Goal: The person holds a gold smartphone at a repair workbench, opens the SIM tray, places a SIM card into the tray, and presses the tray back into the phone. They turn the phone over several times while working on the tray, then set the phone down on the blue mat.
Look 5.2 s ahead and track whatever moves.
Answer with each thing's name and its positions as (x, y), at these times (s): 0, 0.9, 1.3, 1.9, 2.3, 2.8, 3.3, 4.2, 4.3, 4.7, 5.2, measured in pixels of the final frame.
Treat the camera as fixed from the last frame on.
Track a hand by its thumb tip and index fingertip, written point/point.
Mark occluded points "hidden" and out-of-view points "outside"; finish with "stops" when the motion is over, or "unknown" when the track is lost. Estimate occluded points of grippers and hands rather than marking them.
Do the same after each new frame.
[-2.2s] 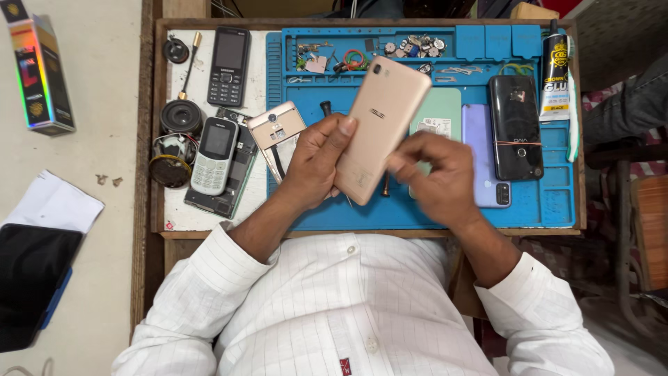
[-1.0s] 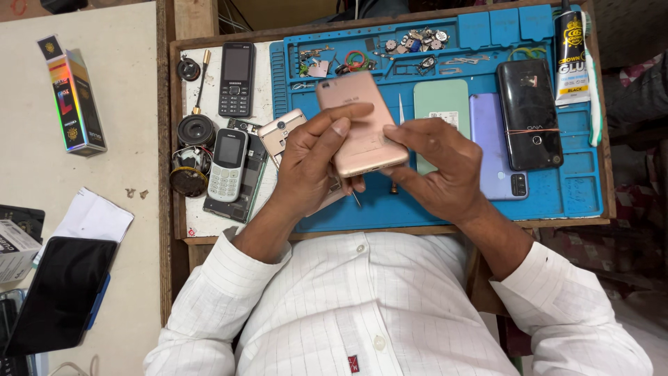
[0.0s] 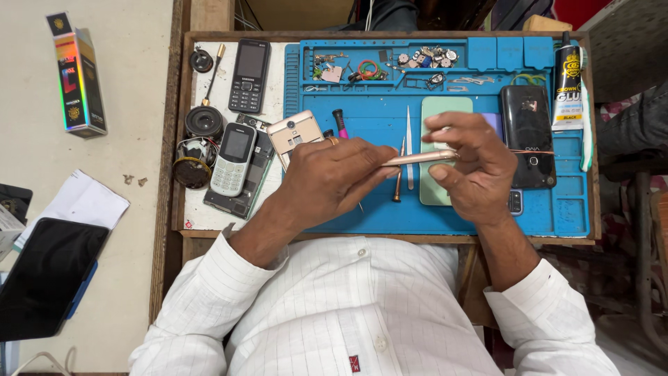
gold ASUS smartphone: (402, 160) (411, 154) (376, 174) (396, 152) (385, 180) (380, 184) (346, 135) stops
left hand: (393, 176)/(391, 159) (379, 174)/(374, 157) (382, 187)/(376, 175) (376, 160)/(385, 141) (386, 174)/(387, 163) (362, 180)/(415, 171) (349, 117)/(351, 89) stops
right hand: (438, 173)/(442, 143) (455, 162)/(455, 148) (399, 191)/(392, 171) (424, 161)/(408, 143) (427, 159)/(419, 154) (434, 147)/(427, 136) (446, 140)/(452, 128) (443, 131)/(444, 125) (460, 133)/(444, 119) (460, 149)/(444, 134) (444, 154)/(458, 144)

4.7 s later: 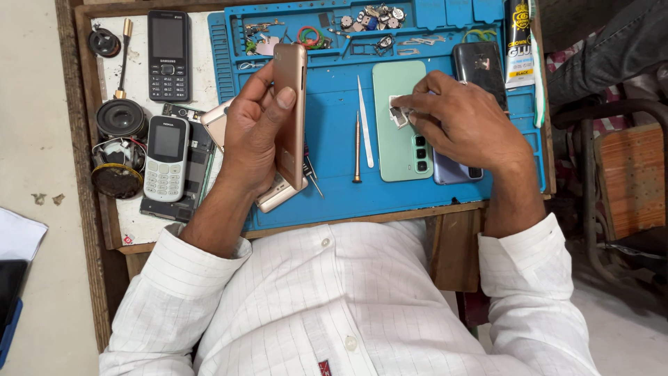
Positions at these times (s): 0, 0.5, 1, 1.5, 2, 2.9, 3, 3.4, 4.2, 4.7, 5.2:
gold ASUS smartphone: (291, 117) (293, 118) (293, 119) (292, 119) (291, 120) (319, 140) (328, 138) (331, 139) (335, 141) (334, 141) (327, 148)
SIM card tray: (399, 115) (401, 110) (375, 121) (373, 128) (374, 129) (381, 123) (383, 122) (388, 111) (388, 122) (387, 120) (397, 104)
left hand: (288, 95)/(289, 63) (290, 97)/(291, 66) (292, 96)/(289, 64) (292, 96)/(289, 65) (290, 97)/(289, 65) (316, 114)/(322, 81) (327, 121)/(321, 80) (330, 123)/(319, 78) (335, 133)/(321, 83) (334, 135)/(318, 83) (327, 125)/(312, 74)
right hand: (416, 121)/(399, 105) (400, 127)/(414, 115) (387, 128)/(391, 112) (387, 134)/(393, 120) (389, 137)/(393, 122) (394, 132)/(399, 118) (396, 129)/(400, 116) (398, 117)/(401, 104) (396, 122)/(397, 113) (398, 118)/(399, 111) (400, 114)/(405, 105)

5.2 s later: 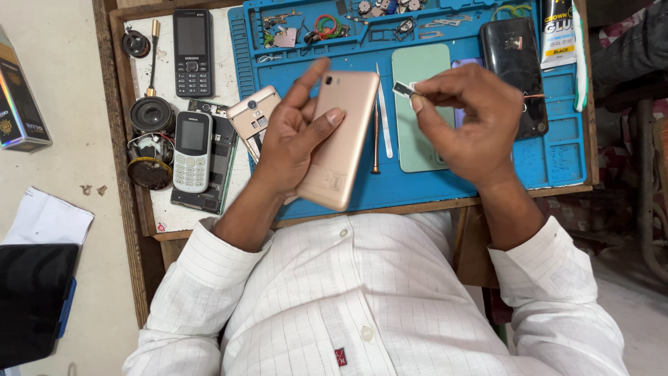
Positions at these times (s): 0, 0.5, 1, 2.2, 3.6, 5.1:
gold ASUS smartphone: (340, 139) (329, 152) (331, 154) (327, 157) (344, 156) (321, 98)
SIM card tray: (405, 91) (383, 120) (382, 121) (381, 120) (404, 200) (370, 145)
left hand: (339, 116)/(326, 63) (335, 121)/(348, 87) (338, 126)/(342, 88) (333, 132)/(336, 73) (355, 208)/(338, 202) (304, 98)/(275, 42)
right hand: (414, 102)/(419, 92) (396, 127)/(388, 125) (392, 123)/(388, 124) (396, 121)/(385, 119) (417, 195)/(379, 137) (389, 145)/(389, 136)

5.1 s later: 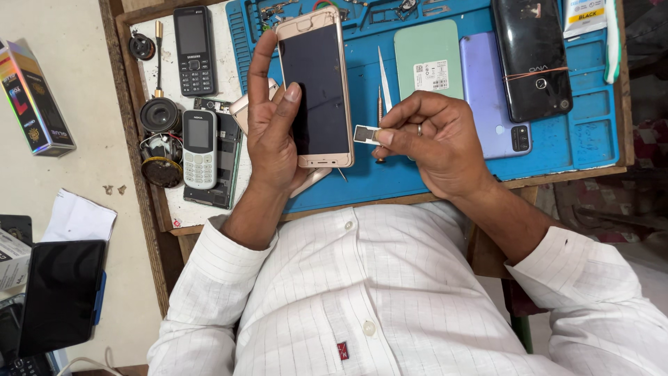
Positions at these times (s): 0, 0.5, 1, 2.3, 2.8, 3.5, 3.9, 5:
gold ASUS smartphone: (315, 89) (315, 89) (319, 92) (321, 94) (323, 97) (320, 95) (316, 91) (333, 122)
SIM card tray: (367, 135) (367, 139) (372, 139) (364, 141) (363, 146) (365, 145) (368, 138) (349, 166)
left hand: (296, 90)/(265, 34) (300, 95)/(267, 44) (305, 97)/(280, 63) (302, 93)/(303, 70) (306, 94)/(310, 73) (303, 93)/(307, 71) (301, 93)/(303, 71) (316, 106)/(336, 84)
right hand: (387, 134)/(387, 124) (383, 138)/(384, 130) (385, 132)/(386, 126) (372, 154)/(371, 128) (369, 161)/(365, 136) (373, 161)/(371, 134) (376, 142)/(376, 142) (362, 166)/(361, 161)

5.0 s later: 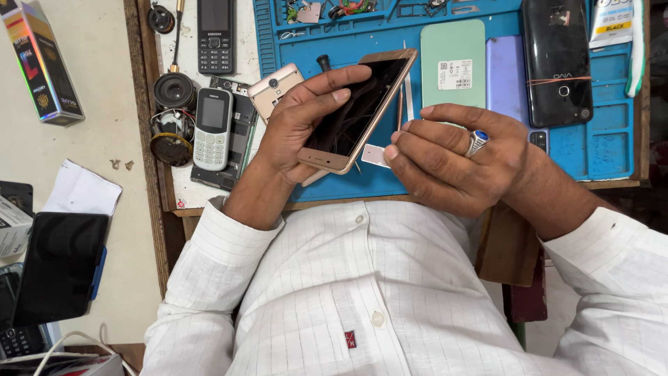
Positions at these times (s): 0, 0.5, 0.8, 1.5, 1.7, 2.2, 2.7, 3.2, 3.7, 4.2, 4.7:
gold ASUS smartphone: (358, 111) (356, 109) (357, 107) (350, 105) (343, 103) (341, 98) (333, 81) (322, 72) (332, 79) (336, 81) (338, 82)
SIM card tray: (375, 156) (374, 152) (376, 148) (373, 142) (370, 135) (368, 132) (372, 132) (374, 119) (382, 128) (380, 135) (379, 135)
left hand: (343, 93)/(364, 73) (341, 93)/(361, 71) (341, 91)/(359, 69) (336, 91)/(352, 69) (333, 87)/(345, 66) (329, 87)/(341, 66) (315, 76)/(325, 48) (306, 71)/(311, 41) (322, 88)/(323, 58) stops
right hand: (387, 156)/(388, 151) (386, 151)/(389, 148) (394, 145)/(393, 145) (385, 140)/(394, 136) (383, 132)/(397, 131) (375, 127)/(386, 127) (381, 132)/(375, 135) (388, 126)/(379, 111) (394, 125)/(391, 116) (391, 133)/(390, 122) (388, 136)/(386, 122)

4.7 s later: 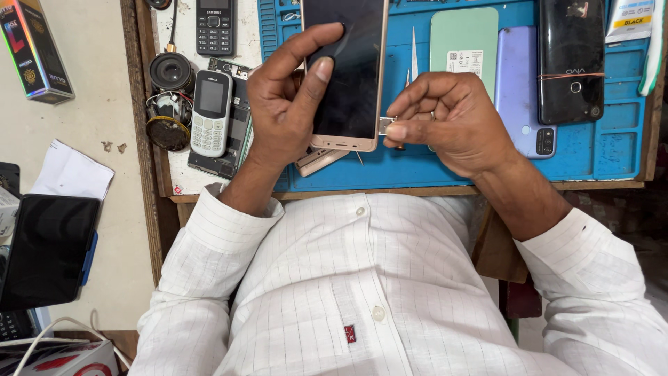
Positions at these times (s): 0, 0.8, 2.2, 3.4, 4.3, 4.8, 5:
gold ASUS smartphone: (345, 67) (346, 66) (332, 64) (378, 117) stops
SIM card tray: (386, 125) (387, 124) (412, 99) (386, 101) (375, 104) (386, 100) (382, 103)
left hand: (328, 69)/(332, 38) (330, 69)/(332, 37) (322, 52)/(339, 37) (377, 102)/(387, 107) (381, 109)/(384, 110) (382, 110)/(390, 103) (379, 103)/(390, 100)
right hand: (395, 127)/(394, 112) (401, 120)/(391, 110) (429, 103)/(436, 91) (396, 108)/(399, 98) (387, 117)/(388, 95) (397, 101)/(396, 84) (388, 108)/(393, 92)

